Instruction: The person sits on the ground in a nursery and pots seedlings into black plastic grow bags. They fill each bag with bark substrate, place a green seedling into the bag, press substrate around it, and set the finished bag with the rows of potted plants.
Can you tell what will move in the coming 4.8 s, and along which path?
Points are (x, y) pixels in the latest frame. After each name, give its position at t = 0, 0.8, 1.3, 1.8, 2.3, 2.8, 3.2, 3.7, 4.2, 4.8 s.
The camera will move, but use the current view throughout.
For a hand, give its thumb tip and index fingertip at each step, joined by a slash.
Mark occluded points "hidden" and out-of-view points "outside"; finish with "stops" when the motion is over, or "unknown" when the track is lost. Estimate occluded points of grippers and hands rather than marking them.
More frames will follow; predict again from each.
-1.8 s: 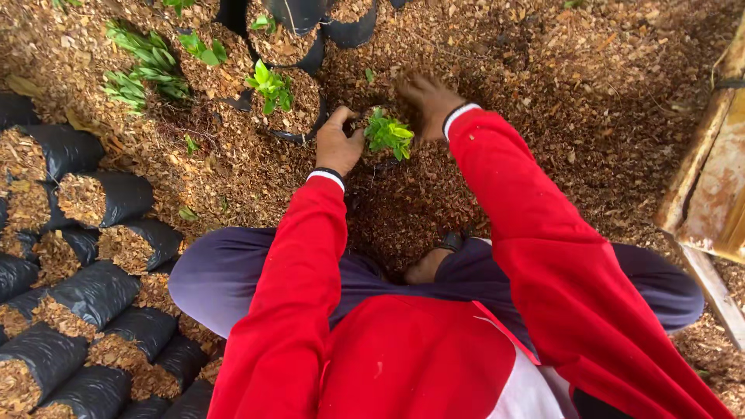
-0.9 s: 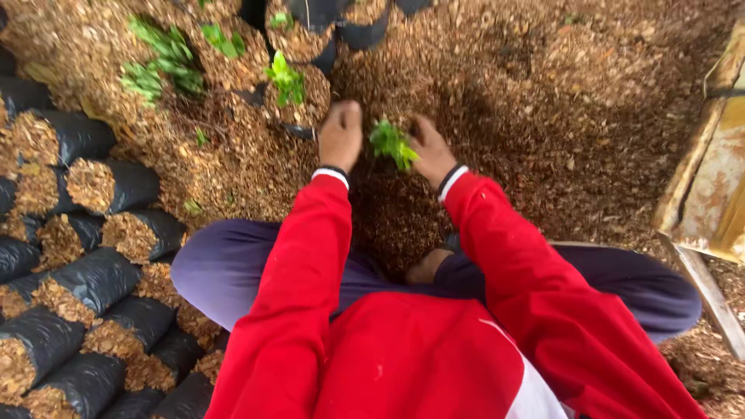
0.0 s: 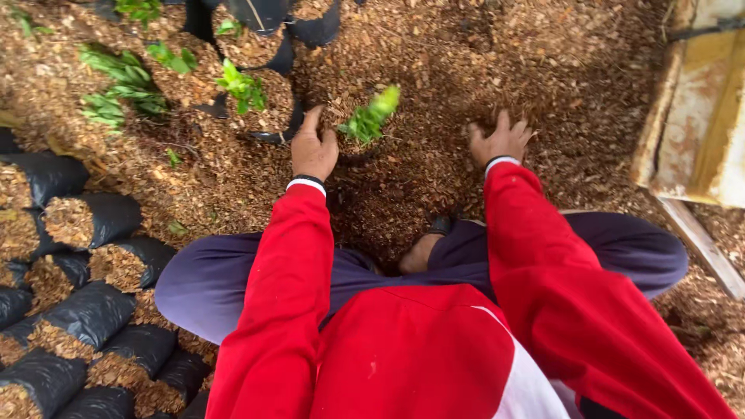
black grow bag with green seedling: (356, 130) (357, 130) (349, 130) (345, 130) (345, 136) (354, 130) (356, 130) (365, 138) (355, 141) (360, 146)
left hand: (327, 128)/(322, 113) (328, 123)/(320, 109) (330, 133)/(313, 111) (328, 134)/(316, 115) (330, 125)/(308, 125) (331, 112)/(329, 111) (333, 112)/(333, 114) (359, 129)/(362, 113) (326, 133)/(329, 125) (336, 131)/(321, 106)
right hand: (475, 126)/(509, 104) (394, 141)/(393, 97) (386, 149)/(372, 117) (393, 113)/(374, 79) (369, 105)/(368, 83) (390, 137)/(365, 110) (387, 137)/(377, 124) (385, 153)/(366, 111) (379, 148)/(357, 115) (384, 164)/(379, 140)

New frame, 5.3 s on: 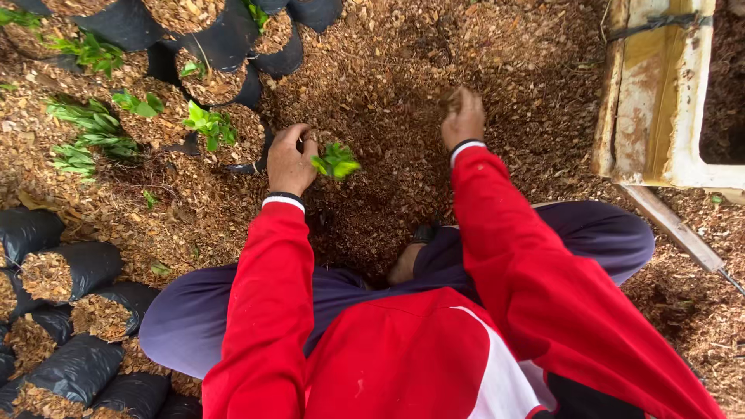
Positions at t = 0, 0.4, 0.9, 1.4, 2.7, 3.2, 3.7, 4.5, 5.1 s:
black grow bag with green seedling: (327, 156) (328, 153) (325, 153) (322, 155) (322, 155) (352, 176) (317, 164) (320, 157) (323, 152)
left hand: (311, 137)/(305, 123) (305, 136)/(304, 127) (306, 139)/(298, 127) (285, 144)/(275, 132) (291, 134)/(281, 124) (361, 170)/(349, 153) (336, 178)/(328, 166) (314, 130)/(304, 120) (299, 137)/(270, 139)
right hand: (447, 104)/(454, 80) (405, 136)/(411, 109) (417, 161)/(400, 145) (413, 166)/(403, 151) (379, 161)/(354, 115) (384, 177)/(374, 158) (335, 146)/(317, 121) (355, 142)/(341, 114) (344, 141)/(343, 120)

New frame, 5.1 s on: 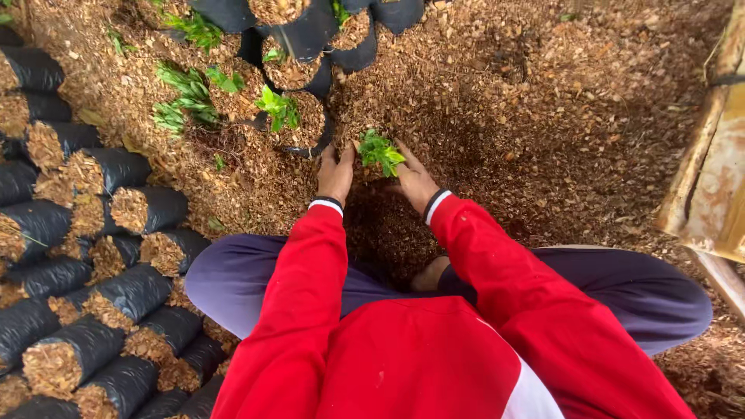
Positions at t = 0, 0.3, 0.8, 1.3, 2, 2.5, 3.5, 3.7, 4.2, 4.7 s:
black grow bag with green seedling: (372, 159) (370, 152) (371, 144) (370, 139) (371, 162) (366, 141) (370, 142) (365, 146) (363, 150) (372, 155)
left hand: (350, 142)/(325, 139) (348, 155)/(339, 155) (345, 145)/(325, 139) (349, 142)/(333, 130) (362, 174)/(361, 161) (292, 128)/(312, 113) (339, 137)/(314, 137) (337, 137)/(326, 126) (340, 151)/(319, 140) (351, 146)/(336, 136)
right hand: (390, 154)/(396, 132) (360, 163)/(367, 137) (365, 162)/(362, 132) (405, 118)/(355, 100) (383, 141)/(374, 113) (383, 144)/(402, 126) (387, 148)/(388, 128) (402, 176)/(396, 153) (383, 170)/(385, 126) (402, 175)/(400, 157)

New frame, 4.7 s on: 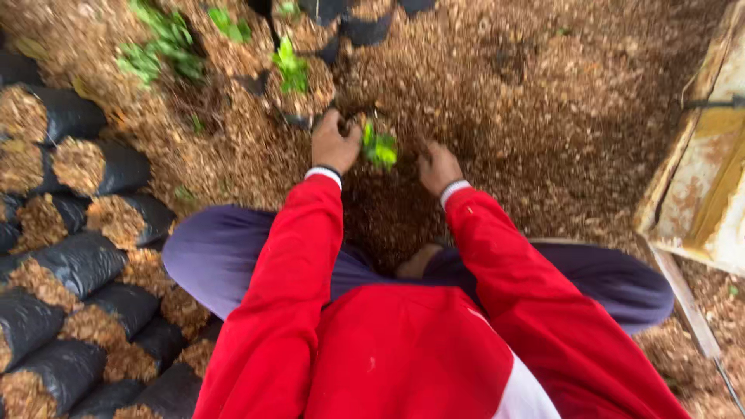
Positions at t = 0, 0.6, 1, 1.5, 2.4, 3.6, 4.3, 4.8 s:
black grow bag with green seedling: (375, 139) (375, 137) (389, 133) (368, 132) (372, 132) (376, 135) (380, 134) (377, 128)
left hand: (360, 124)/(343, 113) (357, 118)/(349, 110) (371, 111)/(375, 99) (350, 120)/(331, 120) (361, 121)/(340, 105) (358, 123)/(335, 110) (366, 103)/(356, 87) (359, 116)/(352, 113)
right hand: (407, 161)/(406, 143) (506, 116)/(519, 99) (420, 136)/(438, 107) (395, 139)/(389, 98) (411, 141)/(394, 106) (404, 147)/(401, 133) (439, 115)/(453, 82) (402, 129)/(385, 108)

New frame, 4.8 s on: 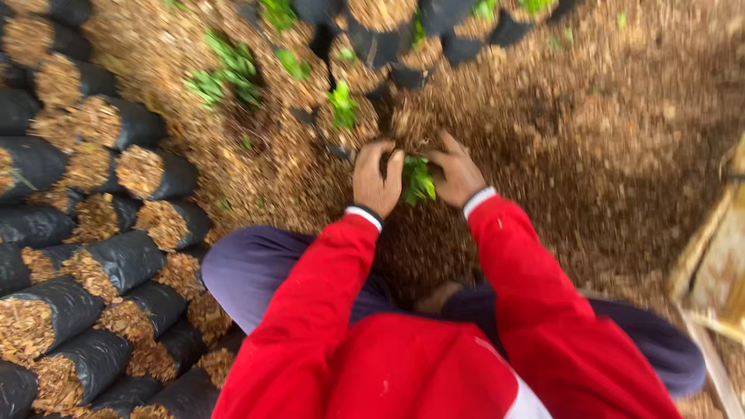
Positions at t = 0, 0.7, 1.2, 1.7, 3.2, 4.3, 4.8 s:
black grow bag with green seedling: (413, 169) (365, 99) (275, 20) (299, 33) (308, 22) (319, 41) (319, 41)
left hand: (398, 157)/(392, 153) (330, 99)/(334, 77) (270, 59)/(256, 38) outside (324, 56)/(288, 28) (340, 198)/(322, 175) (366, 199)/(354, 175)
right hand: (437, 171)/(423, 150) (406, 112)/(407, 71) (434, 143)/(435, 118) (434, 156)/(432, 135) (367, 84)/(359, 41) (361, 229)/(347, 200) (443, 192)/(449, 164)

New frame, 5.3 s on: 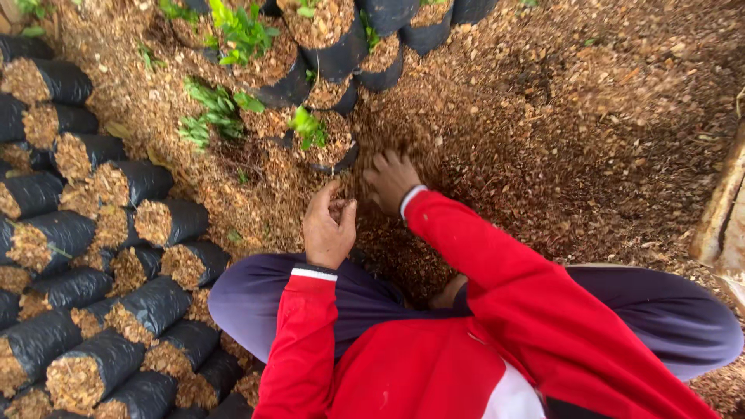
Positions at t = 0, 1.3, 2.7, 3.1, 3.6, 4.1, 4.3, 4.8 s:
left hand: (353, 202)/(337, 181) (370, 208)/(357, 185) (369, 207)/(357, 182) (368, 214)/(358, 190) (376, 219)/(367, 198) (384, 208)/(373, 188) (373, 203)/(362, 180) (152, 312)/(111, 315)
right hand: (369, 199)/(365, 173) (417, 97)/(424, 60) (383, 133)/(390, 108) (392, 159)/(385, 132) (489, 152)/(485, 139) (428, 181)/(422, 149) (424, 179)/(418, 153) (406, 179)/(402, 148)

